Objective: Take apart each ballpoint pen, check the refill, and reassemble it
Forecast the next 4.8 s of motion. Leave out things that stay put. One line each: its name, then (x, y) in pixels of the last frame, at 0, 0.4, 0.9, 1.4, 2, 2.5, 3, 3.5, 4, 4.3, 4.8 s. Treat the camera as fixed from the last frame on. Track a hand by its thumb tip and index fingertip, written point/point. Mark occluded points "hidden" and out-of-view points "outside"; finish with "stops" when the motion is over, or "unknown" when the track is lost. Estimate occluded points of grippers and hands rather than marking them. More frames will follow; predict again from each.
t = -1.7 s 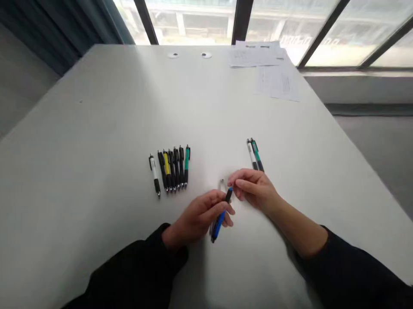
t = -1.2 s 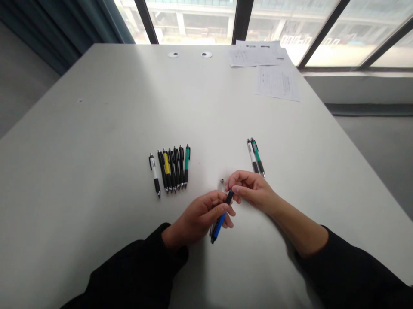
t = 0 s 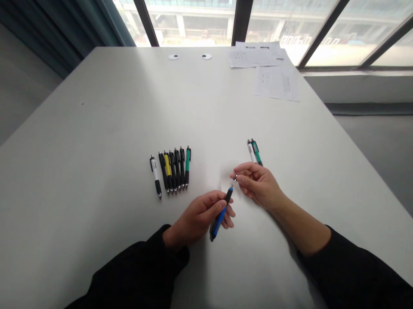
blue ballpoint pen: (221, 215) (221, 214) (222, 216) (222, 217) (222, 220) (221, 225) (210, 176) (216, 208) (214, 204) (213, 199) (208, 184)
silver pen tip cone: (236, 179) (233, 184) (235, 186) (235, 188) hidden hidden hidden hidden hidden hidden hidden
left hand: (230, 203)/(233, 205) (232, 203)/(231, 208) (233, 206)/(232, 212) (233, 206)/(232, 212) (235, 210)/(231, 212) (239, 218)/(228, 208) (201, 183)/(203, 168) (219, 197)/(215, 170) (223, 199)/(216, 168) (222, 198)/(210, 164) (217, 186)/(193, 159)
right hand: (237, 178)/(235, 172) (232, 188)/(230, 182) (237, 187)/(227, 171) (235, 191)/(230, 177) (233, 194)/(228, 177) (230, 194)/(234, 194) (235, 183)/(241, 184) (226, 240)/(214, 230) (222, 231)/(214, 223) (218, 227)/(216, 219) (221, 205)/(230, 212)

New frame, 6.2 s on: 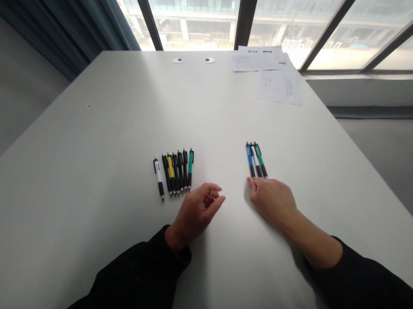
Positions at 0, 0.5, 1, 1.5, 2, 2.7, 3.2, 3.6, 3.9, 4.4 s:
green ballpoint pen: (190, 169) (190, 169) (190, 168) (200, 171) (221, 186) (221, 177) (223, 178) (222, 179) (221, 180) (221, 183)
black ballpoint pen: (185, 170) (185, 170) (185, 170) (189, 162) stops
left hand: (223, 198)/(221, 193) (208, 187)/(208, 186) (194, 176)/(187, 174) (194, 179)/(192, 178) (207, 188)/(209, 187) (196, 176)/(197, 171) (198, 179)/(198, 177) (197, 178)/(198, 178) (196, 177)/(196, 182) (194, 178)/(196, 188)
right hand: (251, 180)/(256, 191) (240, 188)/(250, 201) (235, 193)/(248, 204) (235, 193)/(249, 206) (243, 182)/(241, 178) (251, 178)/(250, 173) (253, 176)/(250, 172) (253, 176)/(251, 174) (253, 177)/(250, 178) (252, 178)/(249, 186)

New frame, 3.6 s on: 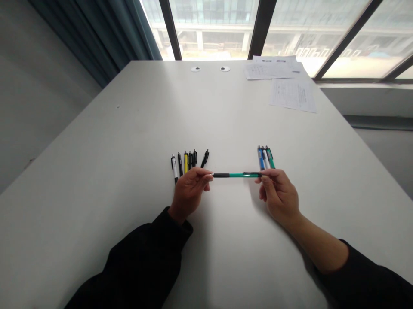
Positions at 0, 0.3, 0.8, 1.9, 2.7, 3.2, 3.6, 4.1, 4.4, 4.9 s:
green ballpoint pen: (236, 175) (236, 176) (236, 178) (236, 180) (222, 184) (233, 202) stops
silver pen tip cone: hidden hidden hidden hidden (200, 163) (244, 196) (243, 195) (243, 194) (242, 196) (241, 199)
left hand: (212, 175)/(212, 175) (211, 173)/(211, 179) (209, 174)/(210, 184) (209, 174)/(209, 189) (215, 179)/(219, 178) (238, 206)/(240, 211) (237, 201)/(240, 211) (238, 204)/(240, 208) (237, 203)/(237, 212) (238, 205)/(233, 217)
right hand: (264, 177)/(261, 175) (264, 178)/(261, 179) (262, 178)/(260, 186) (265, 178)/(263, 195) (243, 205)/(246, 221) (245, 190)/(246, 196) (243, 193)/(244, 197) (242, 199)/(240, 189) (240, 198)/(241, 194) (238, 203)/(236, 193)

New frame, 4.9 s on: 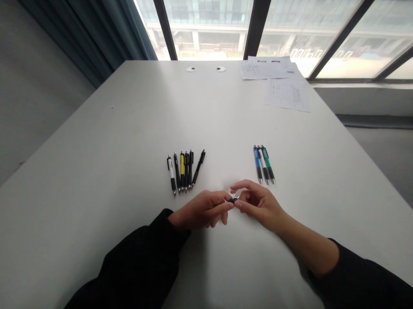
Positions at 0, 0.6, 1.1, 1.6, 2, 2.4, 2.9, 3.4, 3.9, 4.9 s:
green ballpoint pen: (230, 201) (230, 201) (230, 200) (230, 199) (224, 195) (225, 194) hidden hidden hidden (197, 197)
thin pen refill: hidden hidden hidden hidden hidden hidden hidden (233, 189) (232, 190) (242, 201)
small metal spring: hidden hidden hidden hidden hidden hidden hidden (243, 182) (240, 185) (234, 191)
left hand: (234, 205)/(230, 217) (235, 204)/(228, 220) (232, 201)/(228, 219) (232, 201)/(236, 207) (229, 196)/(231, 197) (229, 195)/(231, 198) (232, 199)/(230, 207) (227, 198)/(224, 208) (228, 198)/(224, 205) (205, 175)/(211, 180)
right hand: (234, 203)/(232, 193) (233, 204)/(234, 198) (232, 203)/(232, 196) (237, 198)/(236, 196) (239, 196)/(238, 195) (236, 199)/(230, 197) (237, 198)/(235, 199) (248, 183)/(247, 186) (239, 191)/(236, 193) (263, 200)/(257, 198)

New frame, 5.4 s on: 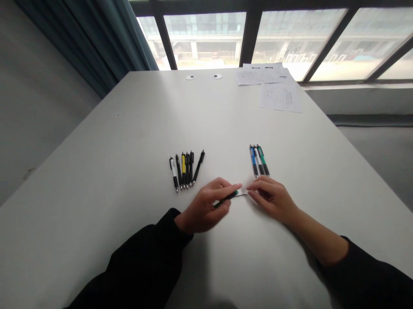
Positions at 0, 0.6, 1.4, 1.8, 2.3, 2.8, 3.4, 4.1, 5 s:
green ballpoint pen: (225, 199) (246, 209) (231, 207) (236, 208) (242, 208) (236, 218) (238, 218) (238, 217) (235, 213)
thin pen refill: (241, 195) (242, 196) (232, 200) (244, 186) (258, 190) (266, 184) hidden hidden hidden
left hand: (230, 203)/(245, 189) (251, 218)/(250, 205) (254, 238)/(242, 239) (247, 223)/(247, 218) (243, 208)/(245, 213) (242, 205)/(243, 218) (243, 206)/(245, 218) (244, 206)/(245, 216) (240, 200)/(242, 214)
right hand: (251, 193)/(247, 192) (251, 189)/(249, 191) (246, 199)/(243, 201) (253, 188)/(253, 190) (276, 182)/(275, 181) (277, 170)/(275, 170) (253, 201)/(248, 196) (257, 201)/(255, 197) (239, 186)/(237, 188)

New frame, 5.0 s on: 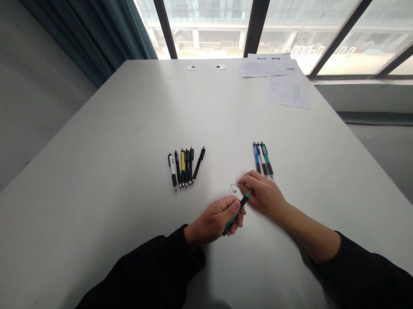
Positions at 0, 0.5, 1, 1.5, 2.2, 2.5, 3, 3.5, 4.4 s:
silver pen tip cone: (234, 191) (234, 191) (234, 191) (234, 191) (234, 191) (241, 187) (252, 181) (250, 187) (249, 190)
small metal spring: (234, 185) (250, 184) (250, 187) (251, 190) hidden hidden hidden hidden hidden
left hand: (242, 201)/(243, 215) (240, 198)/(241, 212) (241, 200)/(242, 212) (242, 201)/(243, 213) (241, 203)/(243, 218) (230, 196)/(236, 209) (239, 197)/(240, 211) stops
right hand: (241, 185)/(239, 187) (256, 185)/(254, 183) (257, 183)/(255, 182) (256, 186)/(254, 186) (255, 188)/(244, 187) (238, 199)/(227, 190) (252, 183)/(249, 175) (250, 191)/(246, 183) (247, 195)/(245, 190)

